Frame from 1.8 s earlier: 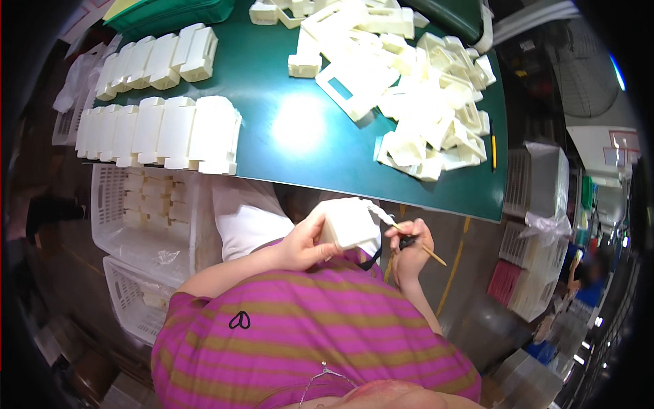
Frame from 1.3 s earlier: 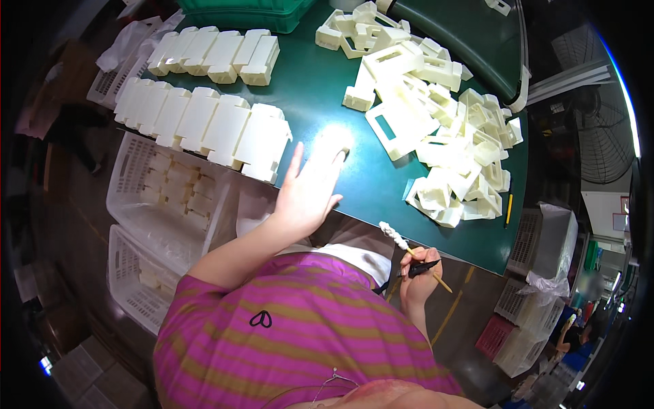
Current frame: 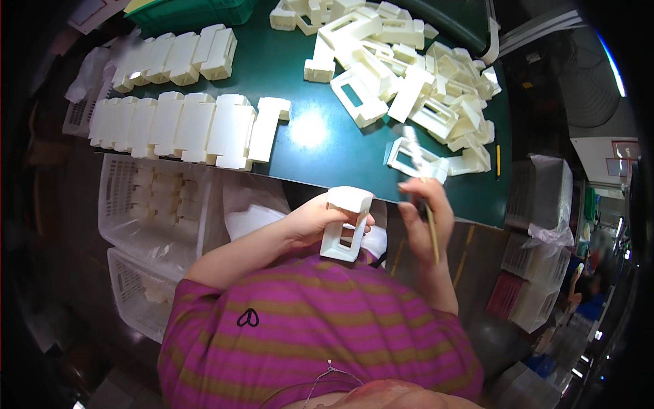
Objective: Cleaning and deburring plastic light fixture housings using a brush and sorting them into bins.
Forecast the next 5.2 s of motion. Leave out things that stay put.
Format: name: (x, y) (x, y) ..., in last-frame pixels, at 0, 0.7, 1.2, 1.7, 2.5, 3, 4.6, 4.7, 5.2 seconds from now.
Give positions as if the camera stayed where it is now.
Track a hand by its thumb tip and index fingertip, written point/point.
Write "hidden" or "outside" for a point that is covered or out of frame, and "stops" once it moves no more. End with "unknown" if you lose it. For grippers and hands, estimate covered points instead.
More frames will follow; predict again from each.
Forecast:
wooden swab stick with white tip: (424, 194) (411, 255) (403, 253) (427, 258) (411, 252) (412, 228) (411, 181) stops
black deburring knife: (417, 204) (396, 246) (385, 241) (424, 270) (410, 257) (421, 237) (397, 176) (396, 176) (395, 181)
white plastic housing: (345, 223) (353, 238) (356, 239) (361, 231) (358, 222) (354, 223) (237, 40) stops
left hand: (357, 217)/(372, 201) (361, 225)/(366, 217) (360, 232)/(363, 220) (361, 241)/(365, 212) (353, 243)/(355, 203) (353, 246)/(357, 210) (339, 179)/(358, 154) (344, 213)/(363, 191) (350, 208)/(360, 206)
right hand: (401, 201)/(407, 189) (397, 250)/(398, 234) (383, 251)/(387, 234) (437, 256)/(416, 241) (427, 240)/(407, 247) (425, 212)/(418, 228) (403, 186)/(408, 174) (399, 183)/(405, 170) (383, 181)/(399, 172)

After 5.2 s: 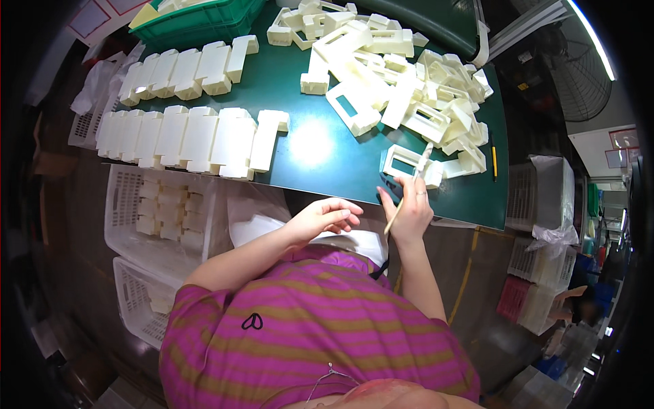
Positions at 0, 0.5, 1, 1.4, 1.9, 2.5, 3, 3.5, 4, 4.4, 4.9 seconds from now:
wooden swab stick with white tip: (409, 188) (402, 185) (423, 252) (416, 267) (407, 256) (434, 263) (405, 265) (413, 236) (416, 222) (406, 217) (456, 200)
black deburring knife: (392, 188) (389, 192) (413, 269) (409, 259) (385, 245) (433, 274) (401, 264) (417, 243) (424, 232) (414, 227) (451, 203)
white plastic housing: (411, 167) (412, 176) (354, 228) (357, 235) (361, 247) (360, 238) (359, 222) (357, 223) (343, 177) (304, 151) (288, 151)
left hand: (350, 215)/(360, 214) (347, 211)/(357, 217) (345, 196)/(374, 205) (354, 209)/(376, 215) (367, 236)/(372, 234) (362, 232)/(368, 220) (356, 235)/(356, 208) (352, 239)/(355, 207) (343, 187)/(367, 167) (313, 196)/(324, 177) (300, 211)/(324, 182)
right hand: (381, 188)/(396, 179) (385, 196)/(392, 188) (397, 260)/(398, 255) (403, 263)/(409, 249) (387, 257)/(389, 242) (447, 265)/(429, 248) (410, 246)/(395, 253) (424, 223)/(411, 235) (427, 207)/(425, 225) (417, 204)/(415, 217) (441, 194)/(445, 187)

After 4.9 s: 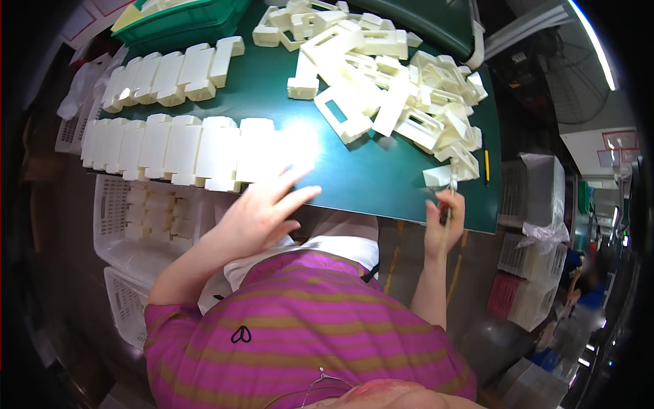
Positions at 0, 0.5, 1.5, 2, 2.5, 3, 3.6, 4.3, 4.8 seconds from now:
wooden swab stick with white tip: (450, 210) (448, 195) (402, 269) (393, 263) (397, 273) (400, 271) (411, 262) (429, 248) (457, 219)
black deburring knife: (445, 213) (443, 183) (396, 264) (375, 253) (387, 262) (392, 268) (413, 276) (429, 258) (453, 218)
white plastic housing: (448, 174) (452, 173) (348, 240) (349, 253) (355, 252) (353, 238) (354, 227) (309, 145) (298, 149)
left hand: (291, 221)/(316, 193) (351, 261)/(368, 246) (342, 214)/(365, 221) (356, 247)/(357, 233) (358, 249)/(364, 235) (350, 250)/(354, 224) (352, 252)/(354, 215) (335, 175)/(332, 136) (359, 248)/(378, 219)
right hand: (435, 203)/(439, 196) (440, 184)/(451, 176) (390, 267)/(389, 256) (377, 263)/(379, 249) (387, 265)/(385, 254) (405, 256)/(390, 260) (424, 256)/(407, 265) (447, 250)/(426, 245) (443, 209)/(452, 208)

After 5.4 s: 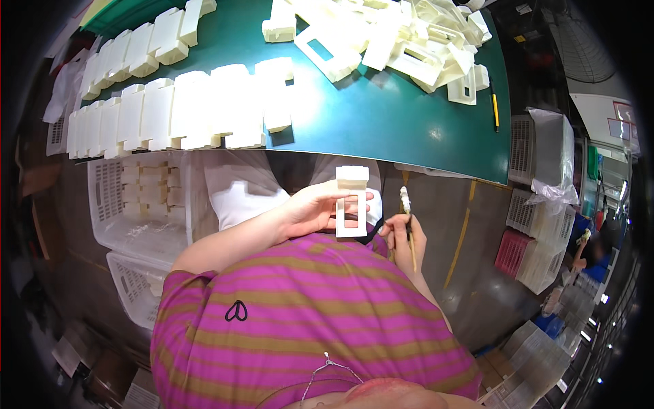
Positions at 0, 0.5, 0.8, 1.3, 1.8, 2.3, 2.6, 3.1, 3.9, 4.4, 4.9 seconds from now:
wooden swab stick with white tip: (410, 228) (404, 217) (400, 216) (417, 223) (415, 218) (407, 233) (414, 193) (421, 185) (403, 180) (405, 182) (506, 98)
black deburring knife: (407, 227) (386, 206) (380, 205) (411, 225) (407, 218) (400, 235) (422, 202) (426, 196) (412, 190) (416, 192) (486, 90)
white plastic housing: (352, 201) (351, 207) (351, 210) (356, 208) (360, 193) (355, 191) (359, 191) (244, 2) (210, 21) stops
left hand: (349, 187)/(365, 184) (357, 202)/(358, 189) (358, 205)/(357, 195) (359, 206)/(363, 190) (358, 215)/(358, 174) (353, 216)/(352, 173) (355, 224)/(359, 178) (251, 39)/outside (217, 47)/(230, 24) outside outside
right hand: (399, 220)/(393, 221) (386, 213)/(387, 195) (380, 214)/(383, 196) (422, 214)/(405, 201) (425, 204)/(406, 213) (422, 215)/(401, 229) (435, 178)/(421, 196) (432, 166)/(430, 188) (415, 164)/(411, 180) (417, 166)/(410, 181) (513, 74)/(474, 70)

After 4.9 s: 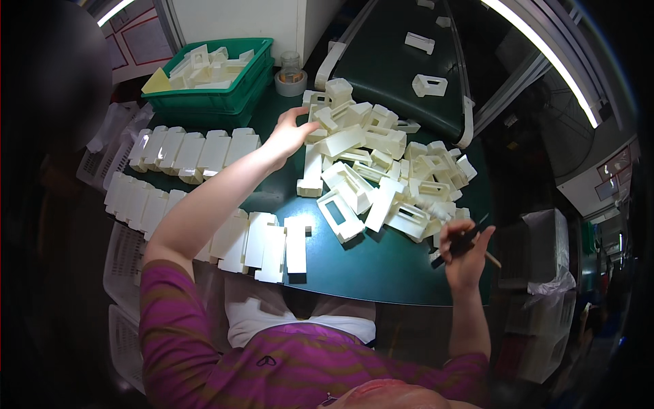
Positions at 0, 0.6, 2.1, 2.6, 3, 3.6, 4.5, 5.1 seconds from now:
wooden swab stick with white tip: (478, 245) (445, 81) (385, 345) (404, 351) (397, 349) (394, 352) (393, 333) (398, 321)
black deburring knife: (462, 242) (443, 80) (376, 337) (399, 352) (393, 348) (395, 362) (404, 339) (406, 327)
white plastic housing: (429, 86) (422, 81) (352, 336) (353, 331) (352, 325) (353, 321) (355, 332) (274, 138)
left hand: (317, 126)/(305, 112) (269, 263)/(281, 243) (355, 330)/(361, 319) (357, 335)/(364, 319) (352, 334)/(356, 310) (352, 336)/(355, 306) (354, 346)/(360, 323) (288, 141)/(272, 121)
right hand: (486, 222)/(454, 226) (429, 82)/(435, 80) (374, 342)/(379, 335) (403, 348)/(395, 347) (401, 337)/(390, 345) (414, 341)/(398, 350) (410, 319)/(398, 336) (415, 311)/(402, 323)

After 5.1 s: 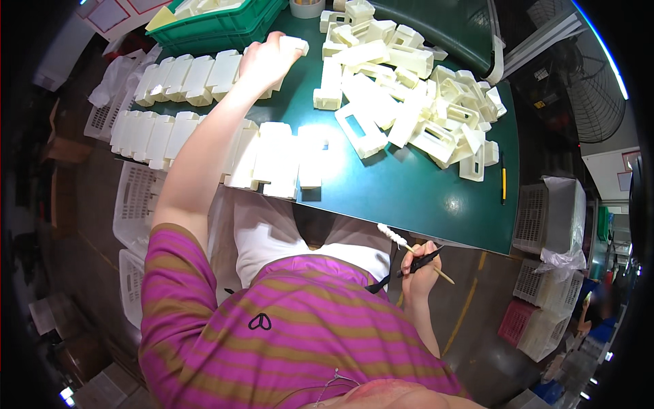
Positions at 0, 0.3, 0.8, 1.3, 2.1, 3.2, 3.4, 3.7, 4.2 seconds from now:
wooden swab stick with white tip: (415, 253) (415, 253) (413, 260) (406, 269) (398, 274) (405, 286) (411, 271) (407, 273) (411, 265)
black deburring knife: (423, 260) (422, 261) (419, 268) (396, 258) (386, 261) (410, 293) (416, 283) (403, 272) (423, 273)
white plastic housing: (286, 53) (278, 60) (279, 66) (281, 74) stops
white plastic housing: (329, 84) (329, 84) (334, 78) (363, 254) (359, 260) (361, 246) (364, 248) (362, 254) (357, 246)
left hand: (301, 53)/(284, 36) (308, 62)/(311, 46) (325, 77)/(337, 65) (360, 241)/(378, 242) (361, 258)/(369, 245) (355, 259)/(361, 231) (356, 260)/(365, 231) (350, 259)/(362, 236) (353, 255)/(363, 238)
right hand: (434, 243)/(419, 255) (433, 244)/(419, 256) (430, 250)/(417, 262) (403, 258)/(392, 255) (387, 269)/(391, 260) (422, 275)/(397, 290) (431, 267)/(407, 281) (414, 257)/(398, 276) (429, 250)/(419, 279)

